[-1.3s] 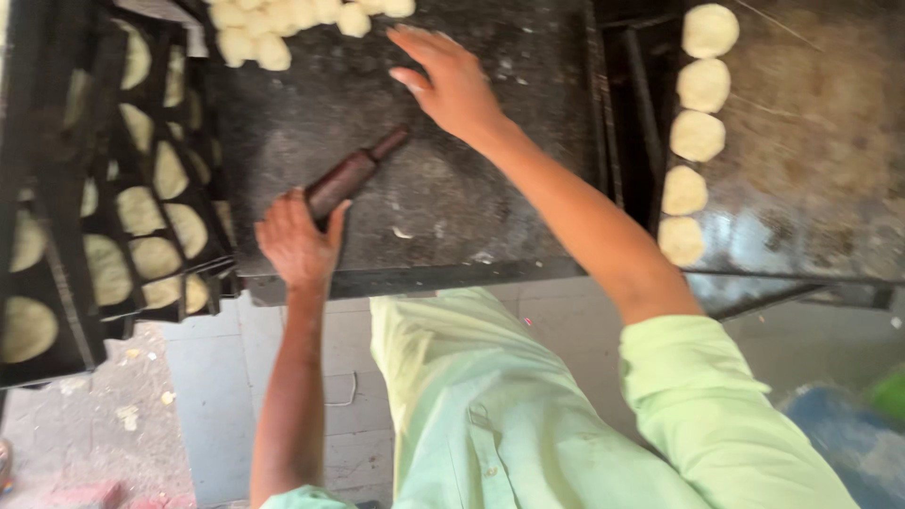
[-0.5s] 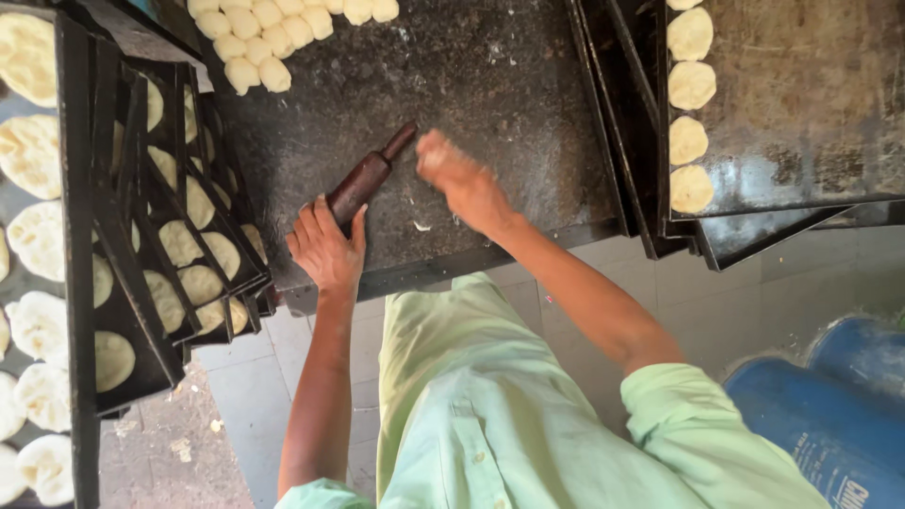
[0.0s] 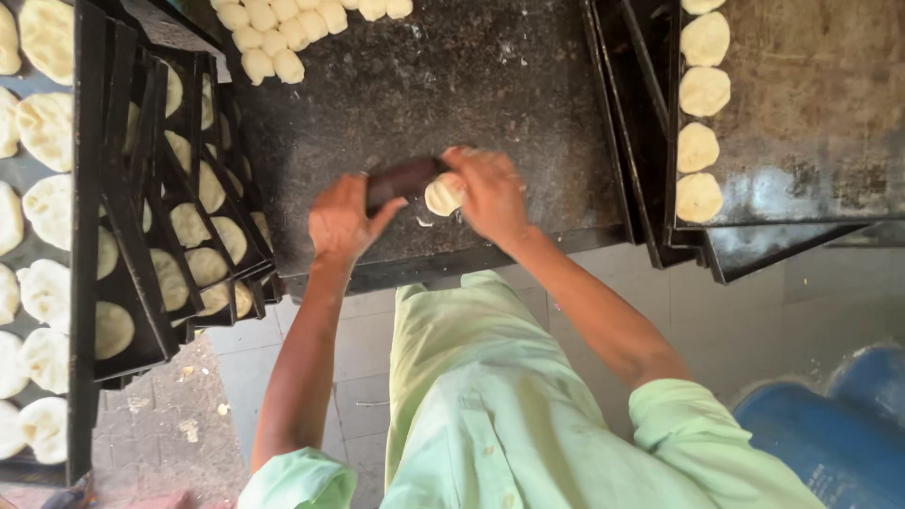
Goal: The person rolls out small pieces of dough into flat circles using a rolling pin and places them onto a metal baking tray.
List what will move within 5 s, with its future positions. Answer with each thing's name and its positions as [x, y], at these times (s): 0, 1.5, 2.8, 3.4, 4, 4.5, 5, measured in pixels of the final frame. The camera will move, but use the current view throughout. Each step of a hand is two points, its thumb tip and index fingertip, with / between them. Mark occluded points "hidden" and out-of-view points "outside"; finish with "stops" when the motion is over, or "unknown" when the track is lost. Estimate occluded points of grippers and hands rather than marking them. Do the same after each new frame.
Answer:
dark wooden rolling pin: [400, 180] [386, 188] [386, 177] [397, 178] [398, 200] [386, 182] [380, 181]
pale dough piece: hidden hidden [454, 182] [451, 206] [448, 185] [717, 79] hidden
left hand: [405, 211]/[370, 186] [393, 204]/[354, 194] [385, 197]/[350, 174] [402, 195]/[365, 172] [409, 223]/[376, 196] [393, 201]/[354, 191] [385, 198]/[343, 189]

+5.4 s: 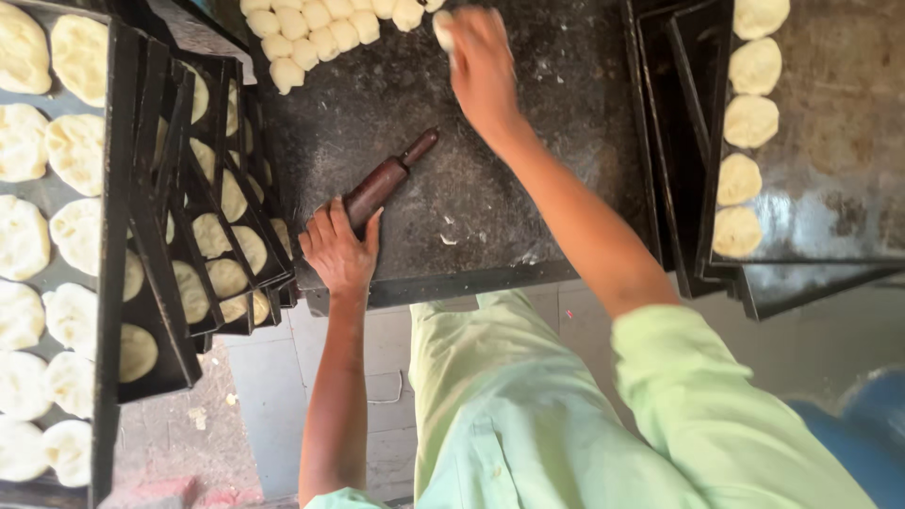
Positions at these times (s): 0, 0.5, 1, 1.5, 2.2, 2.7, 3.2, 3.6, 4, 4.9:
dark wooden rolling pin: [375, 189] [369, 196] [399, 188] [429, 215] [392, 205] [392, 195] [378, 190] [386, 195] [385, 194] [443, 196]
pale dough piece: [447, 31] [462, 161] [443, 211] [447, 218] [753, 121] [801, 36] stops
pale dough piece: outside outside outside outside outside outside [484, 160] [498, 167] [468, 182] [460, 223]
left hand: [376, 218]/[334, 203] [370, 218]/[330, 202] [403, 220]/[366, 199] [428, 237]/[397, 199] [406, 219]/[362, 217] [401, 214]/[357, 204] [385, 207]/[343, 195] [389, 213]/[348, 196] [389, 213]/[350, 194] [446, 225]/[408, 187]
right hand: [457, 62]/[446, 39] [458, 182]/[448, 162] [436, 216]/[441, 187] [470, 180]/[467, 165] [789, 132]/[786, 122] [602, 66]/[608, 51] [487, 167]/[489, 145] [489, 186]/[472, 156] [474, 210]/[458, 182] [487, 165]/[485, 155]

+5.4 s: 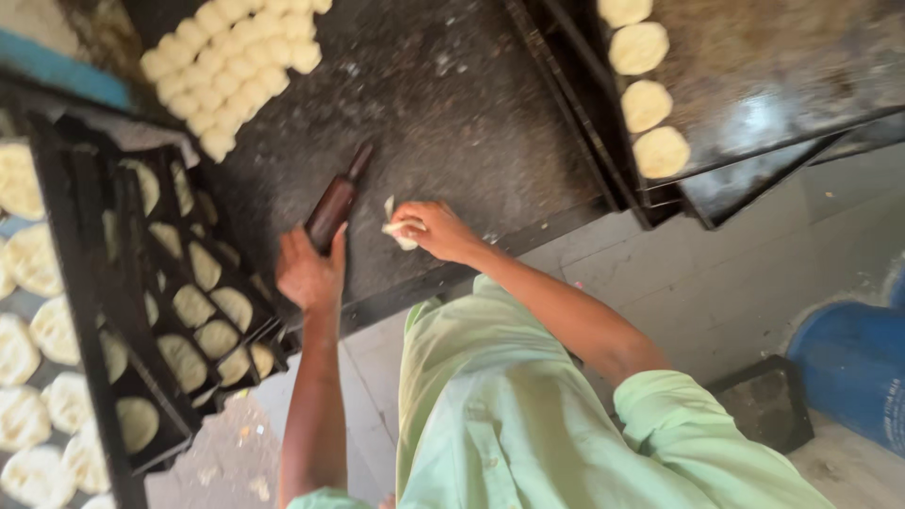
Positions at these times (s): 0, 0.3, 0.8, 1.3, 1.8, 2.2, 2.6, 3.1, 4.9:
dark wooden rolling pin: [328, 213] [346, 206] [332, 204] [312, 219] [319, 213] [316, 209] [324, 217] [385, 229] [336, 217]
pale dough piece: [402, 226] [583, 115] outside outside stops
pale dough piece: hidden hidden hidden hidden [404, 173] [401, 167] [409, 215] [682, 27] [682, 27]
left hand: [340, 222]/[296, 223] [360, 221]/[317, 223] [348, 217]/[305, 222] [325, 236]/[282, 239] [329, 232]/[287, 229] [327, 231]/[286, 226] [327, 230]/[281, 215] [386, 247]/[349, 229] [338, 238]/[297, 231]
right hand: [405, 214]/[401, 206] [612, 122]/[593, 102] outside/[641, 9] [329, 103]/[341, 106] [413, 203]/[380, 190] [403, 199]/[382, 176] [364, 266]/[365, 217] [412, 179]/[410, 170] [358, 77]/[343, 56]

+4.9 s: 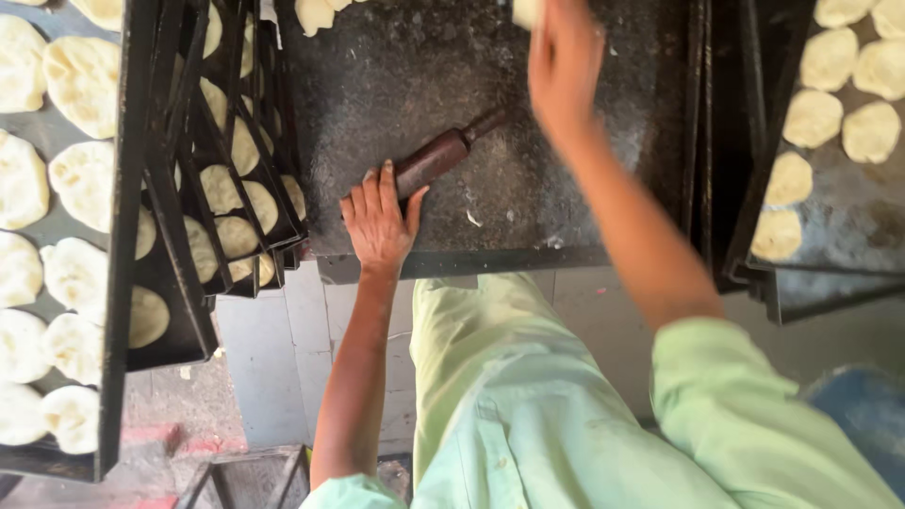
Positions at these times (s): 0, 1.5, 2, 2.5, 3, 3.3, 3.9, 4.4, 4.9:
dark wooden rolling pin: [428, 161] [448, 211] [423, 148] [420, 151] [409, 163] [404, 150] [401, 136] [406, 148] [404, 139]
pale dough piece: [527, 11] [491, 187] [652, 251] [819, 284] [871, 186] stops
pale dough piece: hidden hidden hidden hidden hidden hidden [508, 60] [471, 176] [473, 167]
left hand: [419, 184]/[381, 158] [438, 221]/[424, 177] [417, 169]/[377, 143] [419, 176]/[381, 157] [415, 188]/[374, 167] [413, 173]/[364, 153] [400, 165]/[356, 143] [405, 174]/[364, 148] [399, 173]/[362, 145]
right hand: [545, 21]/outside [518, 200]/[526, 177] [669, 252]/[660, 240] outside/[877, 292] outside [768, 208]/[764, 197] [503, 95]/[501, 71] [488, 194]/[464, 169] [489, 190]/[470, 151]

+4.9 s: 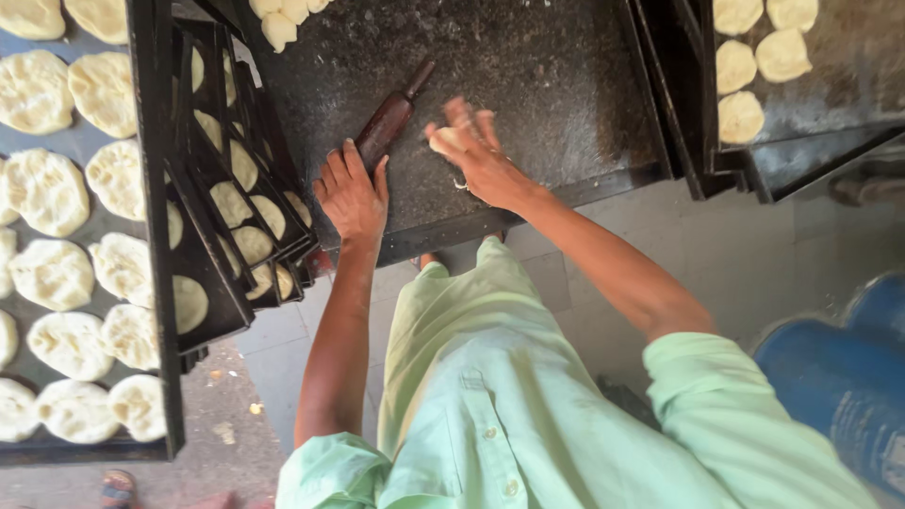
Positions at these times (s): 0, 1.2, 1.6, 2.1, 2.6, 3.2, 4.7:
dark wooden rolling pin: [382, 130] [450, 141] [394, 117] [417, 140] [406, 143] [397, 123] [452, 125]
pale dough piece: [447, 140] [467, 159] [468, 162] [856, 119] [817, 106] stops
left hand: [386, 162]/[348, 144] [451, 177]/[419, 126] [405, 149]/[364, 135] [424, 158]/[388, 143] [404, 164]/[369, 140] [393, 154]/[359, 132] [457, 159]/[422, 120]
right hand: [467, 156]/[440, 124] [493, 117]/[489, 105] [476, 161]/[474, 150] [847, 144]/[853, 122] [444, 86]/[430, 62] [495, 151]/[499, 102] [497, 107]/[493, 91]

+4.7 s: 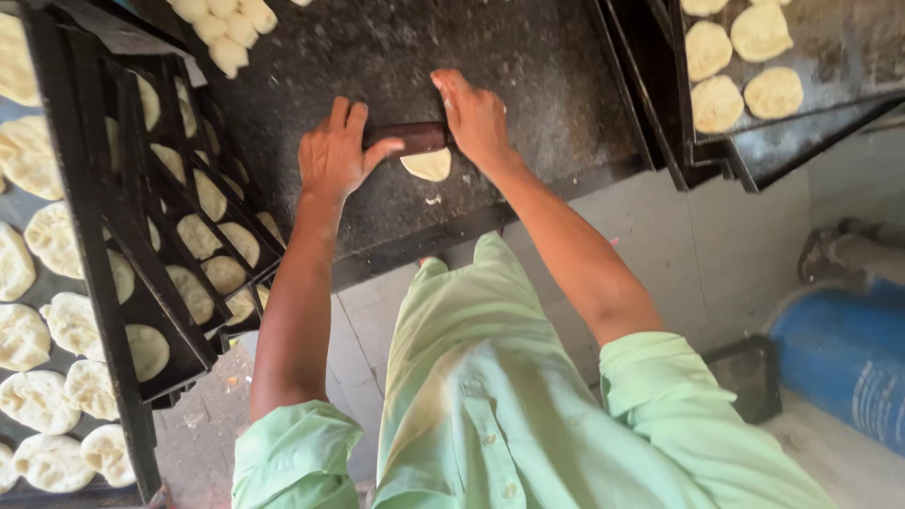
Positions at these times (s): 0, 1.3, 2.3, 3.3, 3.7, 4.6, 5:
dark wooden rolling pin: [404, 139] [369, 150] [350, 138] [415, 185] [411, 195] [375, 135] [364, 136]
pale dough piece: hidden hidden [428, 136] [430, 159] [430, 159] hidden hidden
left hand: [413, 172]/[375, 136] [380, 168]/[337, 159] [357, 164]/[314, 154] [416, 190]/[378, 153] [404, 194]/[368, 154] [391, 151]/[345, 151] [372, 154]/[327, 150]

